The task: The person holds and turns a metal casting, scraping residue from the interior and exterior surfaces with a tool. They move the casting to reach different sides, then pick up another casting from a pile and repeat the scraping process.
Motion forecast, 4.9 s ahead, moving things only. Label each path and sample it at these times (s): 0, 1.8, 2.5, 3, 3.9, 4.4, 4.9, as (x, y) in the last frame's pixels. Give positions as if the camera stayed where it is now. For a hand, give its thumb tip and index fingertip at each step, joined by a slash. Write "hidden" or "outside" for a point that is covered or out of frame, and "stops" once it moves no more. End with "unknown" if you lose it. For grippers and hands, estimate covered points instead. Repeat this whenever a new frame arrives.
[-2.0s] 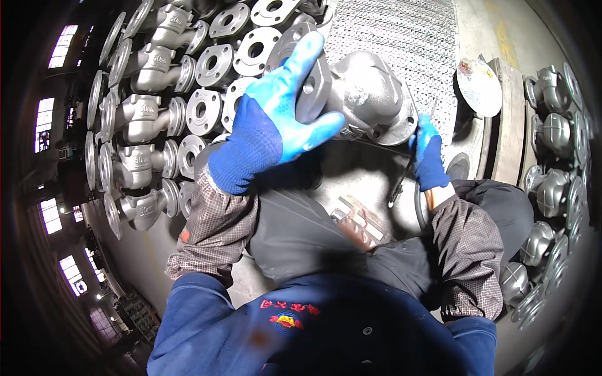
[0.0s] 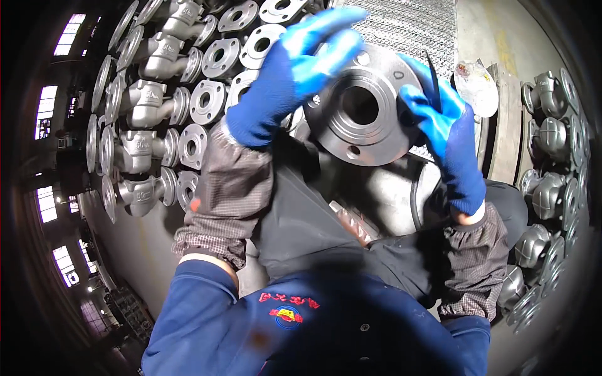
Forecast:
gray flanged valve casting: (362, 106) (484, 139) (526, 94) (527, 80) (523, 73) stops
thin flat metal scraper: (435, 94) (551, 164) (527, 141) (490, 121) (406, 91) (409, 89) (406, 93)
left hand: (349, 40)/(352, 22) (483, 126)/(495, 109) (540, 73)/(530, 72) (543, 77)/(532, 71) outside outside outside
right hand: (404, 98)/(404, 65) (537, 155)/(527, 151) (548, 114)/(545, 109) (551, 90)/(548, 92) (401, 78)/(406, 61) (402, 72)/(408, 58) (396, 78)/(402, 60)

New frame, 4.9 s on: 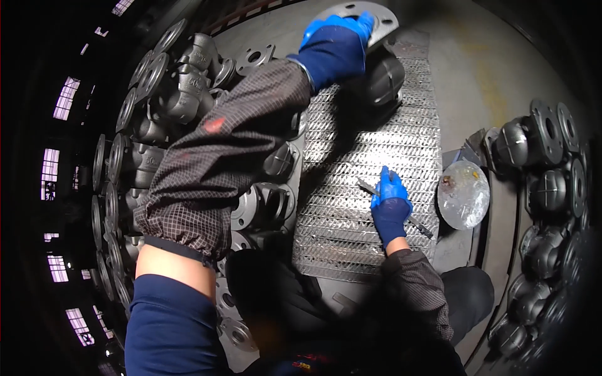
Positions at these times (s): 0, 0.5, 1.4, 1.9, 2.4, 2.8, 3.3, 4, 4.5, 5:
gray flanged valve casting: (372, 66) (400, 198) (354, 247) (353, 215) (367, 285) (362, 320) (354, 313) (377, 322) (317, 328) (301, 268)
thin flat metal scraper: (393, 207) (383, 248) (489, 278) (459, 265) (455, 260) (447, 285) (439, 273) (477, 263) (420, 289) (377, 268)
left hand: (356, 49)/(372, 25) (364, 161)/(407, 136) (349, 232)/(381, 189) (303, 127)/(325, 133) (373, 215)/(379, 206) (355, 270)/(359, 242) (352, 300)/(333, 236) (362, 314)/(375, 281) (296, 277)/(299, 249) (281, 256)/(261, 227)
right hand: (382, 191)/(387, 168) (363, 249)/(359, 241) (500, 250)/(482, 228) (455, 234)/(429, 220) (447, 245)/(432, 242) (441, 277)/(433, 257) (431, 262)/(425, 234) (448, 271)/(445, 257) (396, 287)/(394, 262) (347, 255)/(335, 235)

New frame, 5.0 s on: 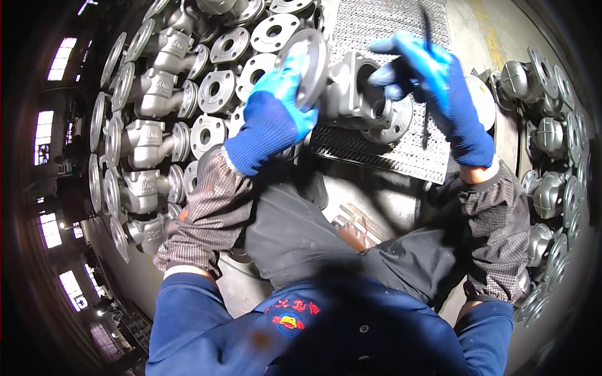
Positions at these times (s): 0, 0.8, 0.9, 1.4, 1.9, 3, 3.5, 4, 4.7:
gray flanged valve casting: (348, 92) (330, 98) (330, 96) (324, 123) (336, 113) (337, 119) (365, 108) (345, 118) (348, 118)
thin flat metal scraper: (427, 75) (397, 145) (392, 146) (393, 168) (382, 166) (395, 172) (402, 170) (397, 183) (396, 186)
left hand: (316, 104)/(303, 69) (276, 113)/(264, 70) (274, 109)/(262, 68) (273, 101)/(264, 84) (304, 81)/(295, 65) (277, 77)/(282, 69) (336, 118)/(318, 52) (299, 105)/(290, 65) (314, 85)/(299, 58)
right hand: (407, 44)/(387, 52) (409, 107)/(399, 100) (400, 105)/(397, 95) (377, 136)/(380, 118) (392, 127)/(397, 111) (403, 122)/(407, 108) (425, 106)/(409, 100) (415, 126)/(401, 116) (408, 132)/(405, 121)

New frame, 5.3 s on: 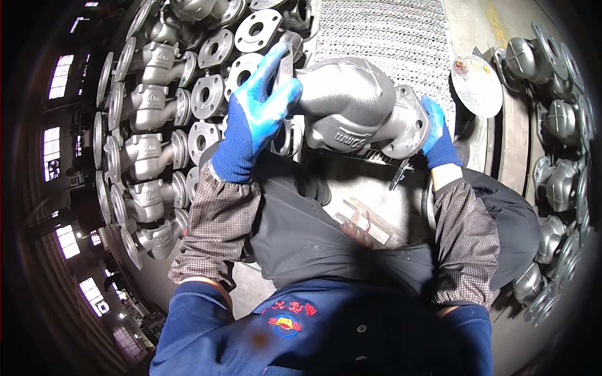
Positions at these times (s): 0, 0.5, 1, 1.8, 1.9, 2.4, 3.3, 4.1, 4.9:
gray flanged valve casting: (346, 103) (334, 103) (338, 108) (354, 133) (354, 132) (367, 129) (387, 124) hidden (353, 123)
thin flat metal scraper: (404, 166) (394, 158) (400, 164) (406, 189) (408, 192) (452, 91) (437, 165) (403, 122) (403, 126)
left hand: (293, 86)/(278, 51) (272, 77)/(262, 64) (281, 96)/(271, 65) (321, 176)/(302, 111) (325, 176)/(304, 111) (377, 147)/(359, 74) (374, 138)/(360, 71) unknown
right hand: (409, 112)/(414, 95) (402, 112)/(412, 92) (396, 116)/(400, 99) (431, 133)/(418, 129) (435, 132)/(421, 128) (432, 57)/(405, 68) (442, 189)/(436, 164) (410, 160)/(409, 122) (424, 169)/(410, 133)

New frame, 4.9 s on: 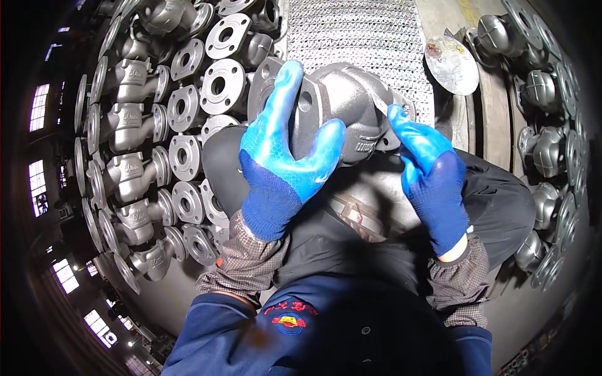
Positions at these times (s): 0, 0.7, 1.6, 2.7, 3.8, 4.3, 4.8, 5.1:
gray flanged valve casting: (339, 111) (340, 110) (339, 110) (339, 114) (352, 108) (375, 97) (365, 95) (364, 105)
thin flat metal scraper: (388, 111) (395, 104) (375, 111) (376, 109) (423, 79) (460, 96) (454, 96) (457, 117)
left hand: (330, 122)/(291, 67) (334, 124)/(295, 66) (332, 125)/(293, 68) (335, 125)/(298, 69) (313, 96)/(318, 71) (368, 58)/(358, 60) (286, 9)/(303, 3) (283, 70)/(297, 77)
right hand: (414, 151)/(395, 117) (422, 139)/(404, 102) (404, 147)/(386, 108) (407, 141)/(380, 104) (405, 64)/(387, 58) (446, 66)/(433, 55) (444, 93)/(439, 73) (450, 116)/(443, 104)

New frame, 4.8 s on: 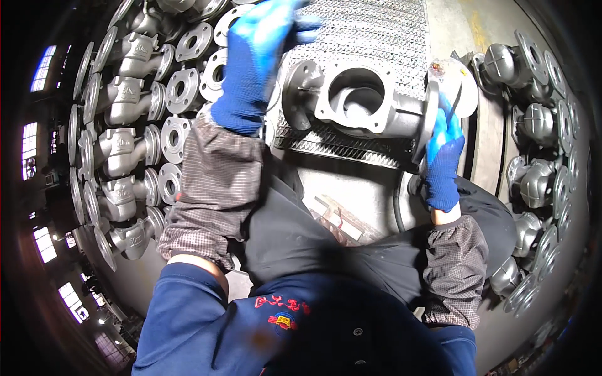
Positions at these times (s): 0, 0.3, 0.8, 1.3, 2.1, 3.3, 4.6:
gray flanged valve casting: (362, 103) (360, 113) (348, 112) (315, 131) (307, 121) (329, 113) (329, 130)
thin flat metal scraper: (450, 118) (450, 137) (403, 192) (379, 190) (358, 184) hidden hidden
left hand: (301, 10)/(319, 6) (287, 68)/(299, 76) (295, 81)/(297, 56) (272, 114)/(265, 75) (244, 92)/(236, 69) (268, 80)/(259, 48) (308, 66)/(322, 77)
right hand: (440, 113)/(438, 93) (443, 136)/(438, 123) (430, 126)/(420, 119) (370, 146)/(374, 130) (395, 132)/(377, 122) (430, 133)/(429, 135) (356, 61)/(348, 36)

